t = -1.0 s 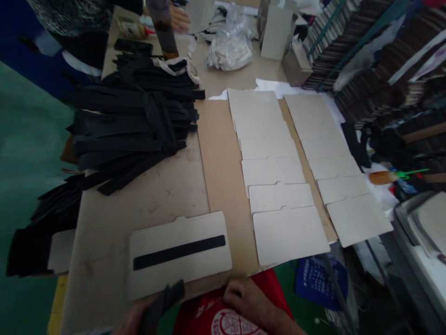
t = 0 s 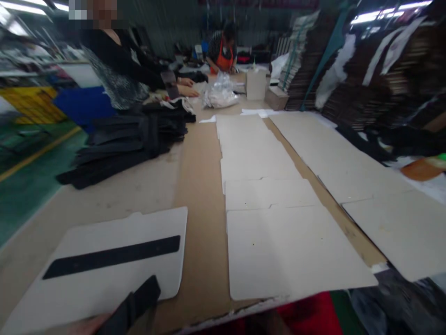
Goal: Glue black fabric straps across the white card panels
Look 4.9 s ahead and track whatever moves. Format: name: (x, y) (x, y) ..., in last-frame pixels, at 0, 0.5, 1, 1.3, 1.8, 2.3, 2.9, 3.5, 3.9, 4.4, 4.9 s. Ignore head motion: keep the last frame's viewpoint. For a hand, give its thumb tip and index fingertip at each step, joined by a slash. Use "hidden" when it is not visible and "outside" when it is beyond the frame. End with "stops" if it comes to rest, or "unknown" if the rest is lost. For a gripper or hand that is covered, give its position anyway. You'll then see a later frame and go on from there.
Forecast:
bunch of black fabric straps: hidden hidden outside outside outside outside (265, 332) outside outside (175, 298) (228, 249)
black fabric strap: hidden hidden hidden hidden hidden hidden outside outside outside (292, 316) (295, 255)

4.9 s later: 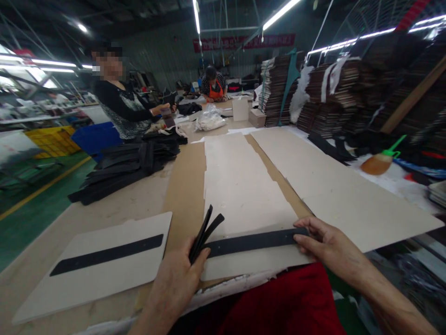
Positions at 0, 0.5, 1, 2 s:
bunch of black fabric straps: (200, 240) (196, 231) (195, 233) (197, 235)
right hand: (293, 234)/(293, 228) (293, 227)/(294, 222) stops

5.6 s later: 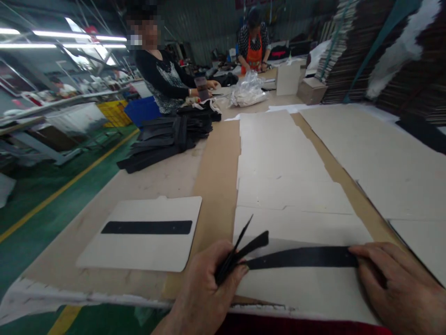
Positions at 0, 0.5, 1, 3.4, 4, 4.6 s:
bunch of black fabric straps: (233, 258) (237, 231) (251, 249) (163, 276) (245, 264) (235, 299)
black fabric strap: (303, 256) (300, 250) (302, 249) (152, 224) stops
white card panel: (293, 196) (293, 196) (293, 196) (285, 215) (288, 242) (284, 255)
left hand: (239, 263)/(239, 267) (237, 242)/(237, 244) (234, 256)/(252, 246) (158, 283)/(171, 273) (209, 286)/(227, 245) (244, 298)/(270, 313)

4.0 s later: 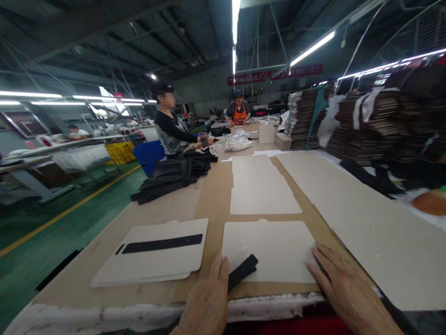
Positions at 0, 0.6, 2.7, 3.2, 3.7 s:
bunch of black fabric straps: (238, 274) (230, 280) hidden hidden (216, 271)
left hand: (209, 292)/(224, 259) (235, 271)/(254, 293) unknown
right hand: (312, 268)/(309, 251) (266, 273)/(258, 259) unknown

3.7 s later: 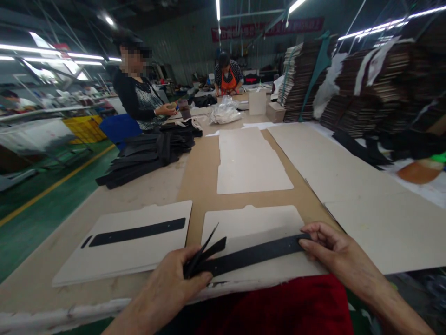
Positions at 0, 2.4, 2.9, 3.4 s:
bunch of black fabric straps: (200, 259) (212, 238) (215, 237) (220, 243)
black fabric strap: (254, 254) (262, 240) stops
left hand: (207, 273)/(209, 260) (207, 246)/(211, 240) (207, 248)/(211, 235) (205, 259)/(218, 239)

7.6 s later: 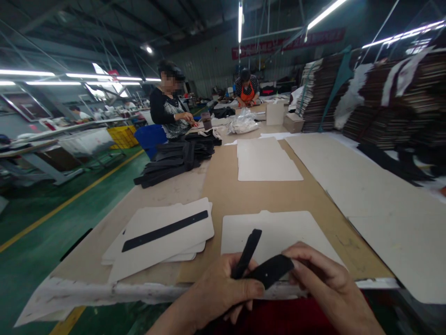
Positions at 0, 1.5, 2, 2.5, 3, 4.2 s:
bunch of black fabric straps: (245, 257) (226, 237) (225, 237) (227, 243) (228, 238) (233, 235)
black fabric strap: (268, 272) (270, 237) (270, 238) (274, 239) stops
left hand: (265, 288)/(259, 285) (233, 241)/(233, 238) (234, 242)/(233, 239) (231, 247)/(232, 244) (228, 245)/(230, 242) (228, 245)/(230, 237)
right hand: (293, 260)/(285, 268) (315, 234)/(313, 235) (316, 235)/(313, 235) (315, 237)/(315, 238) (317, 242)/(318, 241) (315, 242)/(318, 240)

